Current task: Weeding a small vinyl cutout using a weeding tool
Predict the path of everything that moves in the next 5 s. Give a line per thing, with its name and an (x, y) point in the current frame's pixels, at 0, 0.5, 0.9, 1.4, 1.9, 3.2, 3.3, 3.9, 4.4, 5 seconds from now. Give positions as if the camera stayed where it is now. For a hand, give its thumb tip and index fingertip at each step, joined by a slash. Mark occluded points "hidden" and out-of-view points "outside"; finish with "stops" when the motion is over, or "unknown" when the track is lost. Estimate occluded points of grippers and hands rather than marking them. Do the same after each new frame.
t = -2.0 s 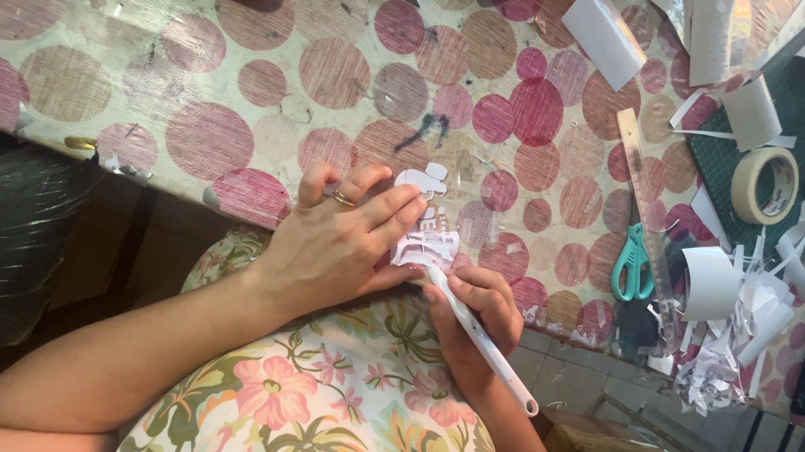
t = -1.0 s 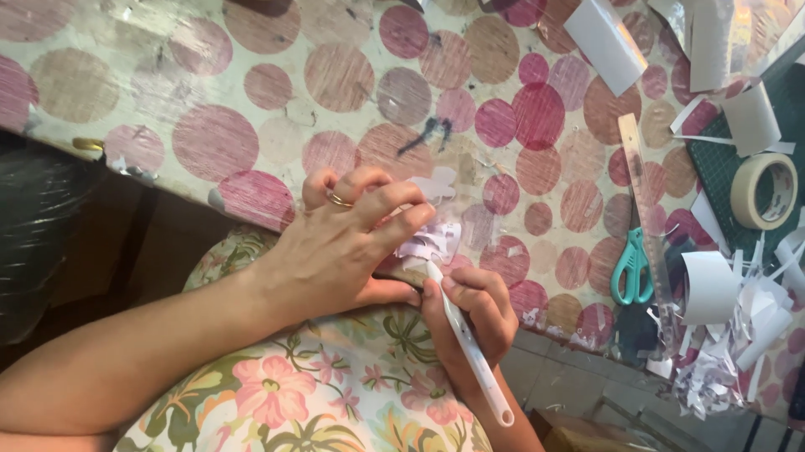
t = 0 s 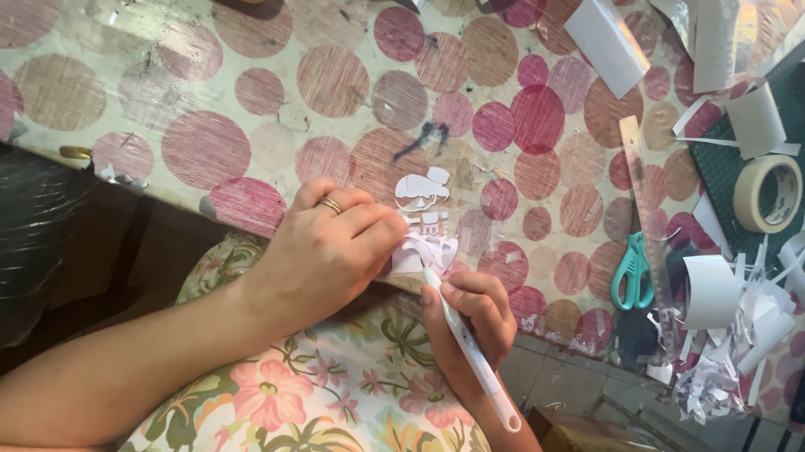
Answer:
white weeding tool with metal hook: (470, 348) (478, 347) (477, 343) (470, 353) (471, 353) (447, 324) (447, 323) (449, 323) (449, 324) (541, 328)
white excess vinyl of the cutout: (424, 252) (425, 252) (425, 254) (426, 258) (425, 261) (416, 271) (416, 271) (422, 275) stops
left hand: (395, 236)/(397, 235) (399, 239)/(390, 235) (398, 238)/(392, 234) (384, 257)/(394, 251) (379, 282)/(398, 271) (387, 289)/(403, 229) (385, 285)/(404, 227) (380, 288)/(424, 238) (388, 294)/(427, 228) (393, 305)/(424, 231)
right hand: (428, 292)/(445, 301) (436, 293)/(452, 303) (431, 290)/(449, 298) (426, 290)/(442, 303) (425, 292)/(441, 300) (433, 285)/(424, 267) (434, 285)/(423, 269) (430, 284)/(426, 268) (431, 283)/(425, 270) (546, 302)/(559, 275)

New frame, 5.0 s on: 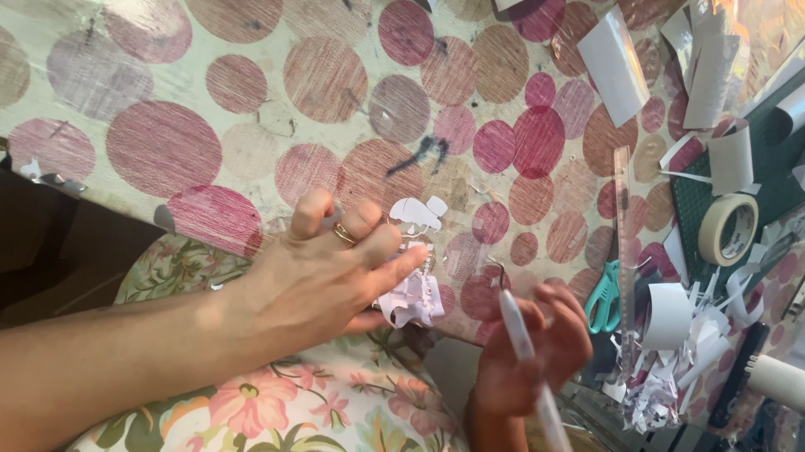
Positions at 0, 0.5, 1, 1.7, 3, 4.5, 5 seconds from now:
white weeding tool with metal hook: (531, 367) (537, 345) (518, 363) (519, 360) (451, 379) stops
left hand: (374, 324)/(416, 251) (376, 307)/(421, 251) (381, 300)/(422, 251) (378, 310)/(423, 249) (380, 320)/(421, 249) (393, 282)/(427, 253) (379, 276)/(426, 254)
right hand: (538, 341)/(553, 312) (465, 294)/(478, 294) (454, 303)/(472, 313) (457, 302)/(473, 314) (432, 318)/(428, 302) (426, 313)/(425, 307) (425, 316)/(422, 308)

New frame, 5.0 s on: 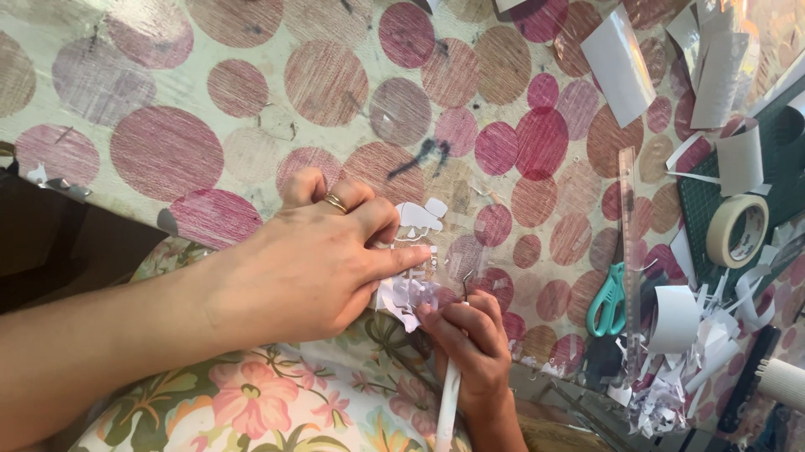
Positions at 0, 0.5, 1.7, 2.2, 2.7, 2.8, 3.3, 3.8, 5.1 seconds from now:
white weeding tool with metal hook: (453, 382) (451, 383) (454, 389) (455, 390) (455, 392) (455, 392) (455, 394) stops
left hand: (380, 278)/(427, 256) (408, 274)/(421, 264) (381, 284)/(421, 258) stops
right hand: (427, 318)/(424, 310) (422, 319)/(427, 324) (423, 330)/(415, 321) (422, 333)/(415, 322) (421, 338)/(413, 325) (421, 337)/(412, 327) (421, 338)/(413, 328) (425, 340)/(416, 331) (429, 348)/(417, 338)

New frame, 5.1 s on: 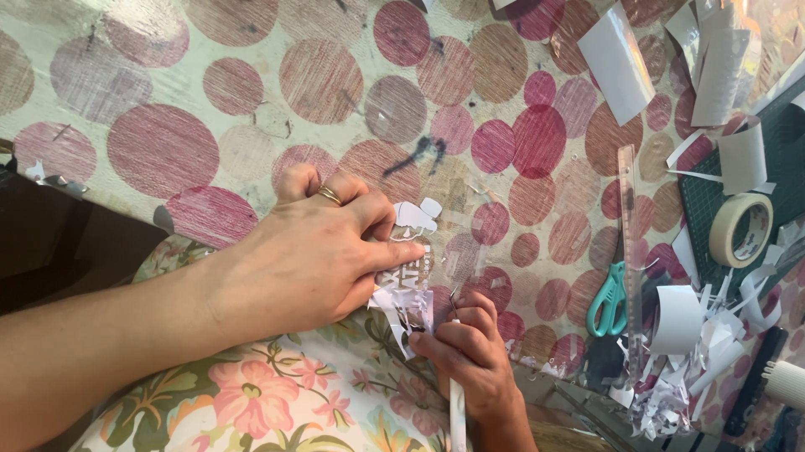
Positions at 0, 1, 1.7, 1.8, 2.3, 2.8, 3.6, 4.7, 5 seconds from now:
right hand: (427, 346)/(415, 336) (429, 352)/(413, 338) (425, 351)/(413, 339) (430, 351)/(414, 339) (430, 350)/(414, 340) (424, 349)/(415, 341) (421, 353)/(412, 351) stops

